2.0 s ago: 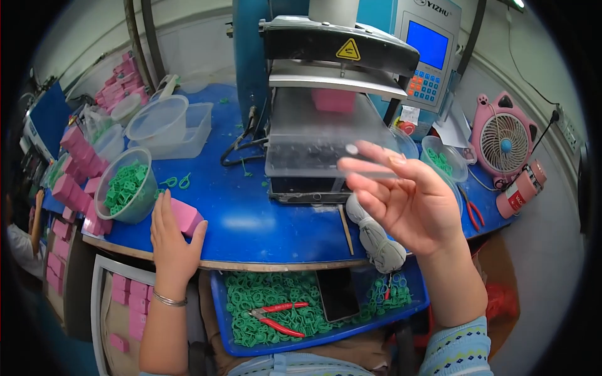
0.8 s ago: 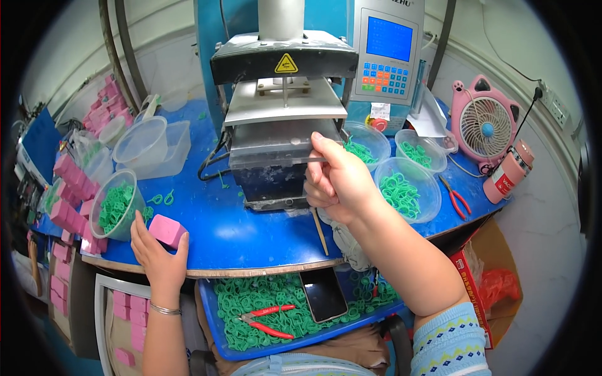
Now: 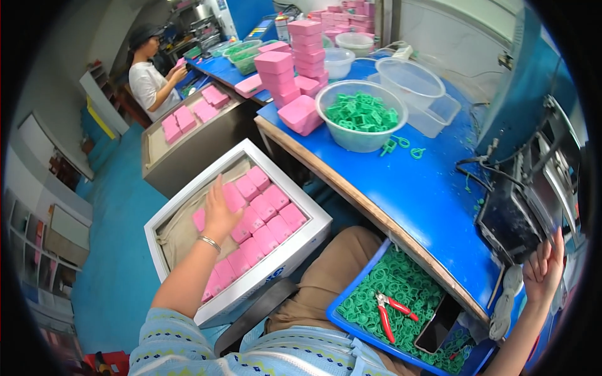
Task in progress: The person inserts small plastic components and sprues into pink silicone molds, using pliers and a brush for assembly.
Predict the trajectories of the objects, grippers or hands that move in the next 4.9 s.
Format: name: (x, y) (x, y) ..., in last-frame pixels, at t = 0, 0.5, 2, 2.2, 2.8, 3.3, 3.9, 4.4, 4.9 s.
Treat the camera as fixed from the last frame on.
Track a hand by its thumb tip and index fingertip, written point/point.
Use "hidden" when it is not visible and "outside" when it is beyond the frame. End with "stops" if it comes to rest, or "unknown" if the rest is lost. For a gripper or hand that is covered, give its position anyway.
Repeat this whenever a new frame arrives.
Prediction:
pink split silicone mold: (199, 220) hidden (453, 263) (457, 266) (449, 261) (450, 263) (448, 222) (463, 218) (463, 218)
green molded part with sprue: hidden hidden (473, 264) (468, 261) (463, 263) (462, 270) (514, 287) (495, 284) (478, 282)
pink and yellow mold insert: hidden hidden hidden hidden hidden hidden (512, 302) (502, 293) (487, 285)
pink and yellow mold insert: hidden hidden hidden hidden hidden hidden (513, 275) (488, 279) (469, 279)
left hand: (244, 209)/(220, 176) (231, 201)/(210, 184) (466, 286)/(478, 251) (463, 278)/(474, 241) (452, 270)/(464, 238) (448, 278)/(467, 243) (453, 246)/(450, 205) (467, 301)/(492, 258) (460, 286)/(475, 272)
right hand: (559, 235)/(548, 257) (563, 241)/(550, 261) (460, 277)/(479, 259) (470, 280)/(497, 252) (447, 285)/(485, 248) (455, 281)/(478, 262) (515, 311)/(511, 252) (517, 293)/(494, 244) (483, 292)/(489, 273)

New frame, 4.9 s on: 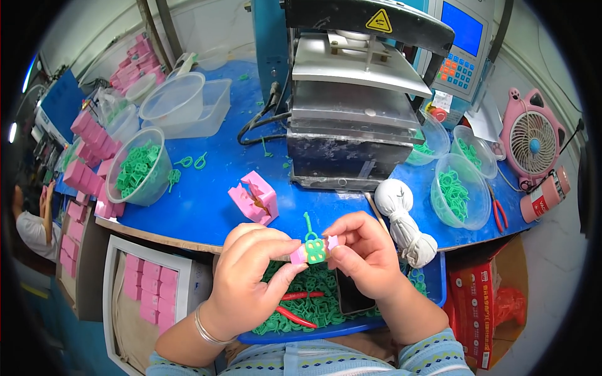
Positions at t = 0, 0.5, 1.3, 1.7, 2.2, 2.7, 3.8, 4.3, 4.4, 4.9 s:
green molded part with sprue: (315, 249) (313, 255) (304, 275) (306, 274) (303, 274) (305, 282) (299, 288) (298, 286) (296, 287) (291, 295)
pink and yellow mold insert: (332, 243) (330, 248) (320, 260) (323, 256) (318, 264) (319, 265) (315, 271) (313, 273) (313, 274) (308, 284)
pink and yellow mold insert: (298, 255) (297, 260) (290, 282) (291, 283) (289, 281) (290, 292) (283, 297) (283, 296) (281, 297) (276, 305)
left hand: (298, 265)/(294, 247) (300, 272)/(292, 253) (314, 281)/(308, 261) (316, 278)/(307, 261) (307, 279)/(307, 259) (309, 287)/(306, 268) (302, 291)/(295, 276) (301, 293)/(293, 274) (299, 295)/(291, 276) (294, 304)/(286, 283)
right hand: (332, 254)/(328, 228) (330, 255)/(328, 241) (313, 263)/(320, 250) (318, 261)/(324, 248) (310, 272)/(321, 259) (308, 269)/(319, 254) (309, 276)/(318, 259) (308, 274)/(322, 259) (306, 277)/(322, 261) (299, 286)/(318, 272)

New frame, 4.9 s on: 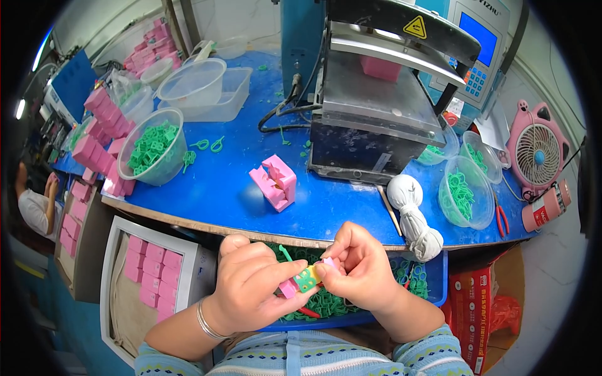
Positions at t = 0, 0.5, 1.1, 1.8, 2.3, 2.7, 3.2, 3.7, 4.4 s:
green molded part with sprue: (304, 279) (301, 280) (275, 266) (298, 265) (313, 257) (312, 267) (313, 263) (310, 264) (316, 262)
pink and yellow mold insert: (325, 267) (322, 268) (346, 216) (340, 211) stops
pink and yellow mold insert: (288, 289) (285, 289) (259, 272) (283, 264) (299, 263) (296, 269) (300, 265) (295, 265) (279, 271)
left hand: (305, 289)/(301, 266) (301, 290)/(298, 270) (290, 288)/(275, 250) (280, 253)/(279, 251) (295, 264)/(301, 271) (300, 267)/(298, 280) (299, 260)/(297, 279) (283, 251)/(270, 275) (304, 278)/(310, 251)
right hand: (313, 270)/(331, 257) (312, 270)/(330, 258) (346, 214)/(362, 212) (307, 294)/(299, 240) (310, 278)/(300, 244) (305, 281)/(301, 252) (305, 279)/(304, 250) (309, 279)/(305, 254) (327, 278)/(300, 243)

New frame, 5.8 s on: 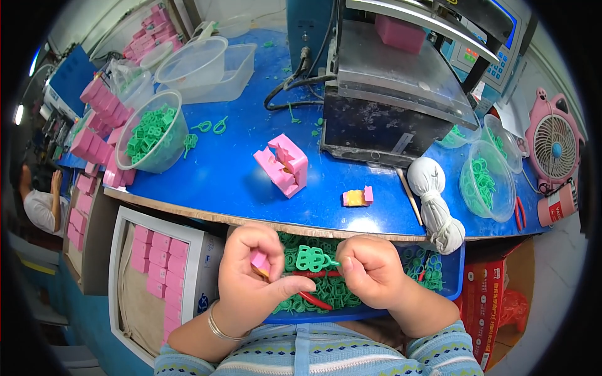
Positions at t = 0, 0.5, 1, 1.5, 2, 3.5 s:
green molded part with sprue: (312, 259) (310, 268) (309, 261) (303, 275) (303, 279) (313, 280)
pink and yellow mold insert: (261, 264) (264, 266) (267, 268) (276, 278) hidden hidden
left hand: (311, 278)/(289, 257) (313, 287)/(306, 255) (316, 294)/(301, 230) (322, 291)/(324, 258) (323, 296)/(322, 262) (321, 290)/(328, 258)
right hand: (338, 265)/(345, 272) (336, 262)/(341, 276) (330, 265)/(337, 264) (322, 276)/(334, 269) (322, 277)/(334, 270) (329, 273)/(339, 267)

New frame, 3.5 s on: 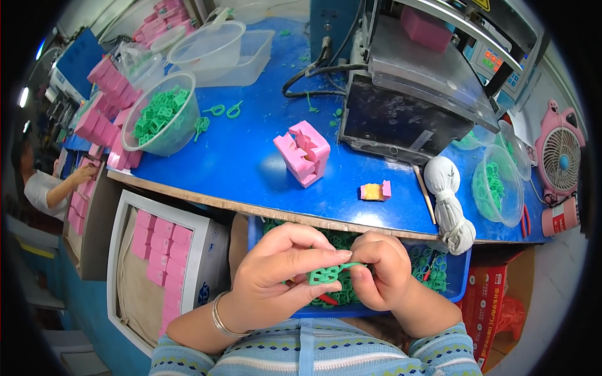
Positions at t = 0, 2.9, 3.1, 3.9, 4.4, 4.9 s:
green molded part with sprue: (325, 274) (332, 270) (329, 268) (313, 259) (177, 139) hidden
pink and yellow mold insert: hidden hidden hidden (293, 266) (155, 183) (179, 190)
left hand: (333, 286)/(345, 252) (324, 282)/(336, 254) (324, 282)/(334, 251) (326, 266)/(331, 251) (173, 164)/(166, 162) (183, 190)/(183, 169)
right hand: (342, 268)/(352, 262) (352, 264)/(359, 262) (349, 264)/(354, 263) (331, 269)/(336, 266) (322, 270)/(324, 265) (380, 210)/(392, 179)

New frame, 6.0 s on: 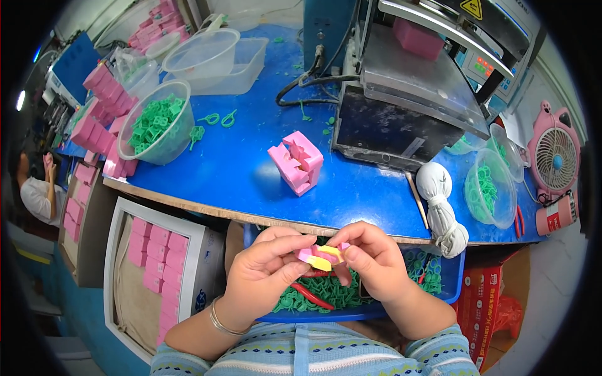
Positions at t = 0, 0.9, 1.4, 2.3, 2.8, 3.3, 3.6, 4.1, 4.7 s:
pink split silicone mold: (295, 164) (295, 164) (295, 164) (295, 164) (293, 164) (288, 187) (287, 191) (286, 193) (303, 208)
pink and yellow mold insert: (333, 252) (321, 271) (321, 280) (317, 267) (362, 204) (355, 206) (355, 206) (355, 206) hidden
pink and yellow mold insert: (314, 260) (314, 259) (318, 267) (315, 258) (367, 193) (358, 190) stops
white cloth powder pouch: (440, 209) (440, 209) (440, 209) (440, 209) (440, 209) (440, 209) (436, 195) (375, 198) (417, 205)
left hand: (305, 267)/(312, 239) (309, 267)/(316, 236) (314, 273)/(319, 234) (311, 265)/(304, 229) (309, 187)/(283, 138) (291, 209)/(274, 154) (297, 216)/(275, 161) (295, 216)/(276, 161) (273, 207)/(276, 177)
right hand: (342, 257)/(333, 241) (314, 291)/(324, 232) (312, 289)/(317, 247) (318, 275)/(316, 242) (357, 216)/(376, 178) (364, 221)/(372, 168) (431, 224)/(444, 186) (386, 223)/(385, 193) (347, 248)/(340, 225)

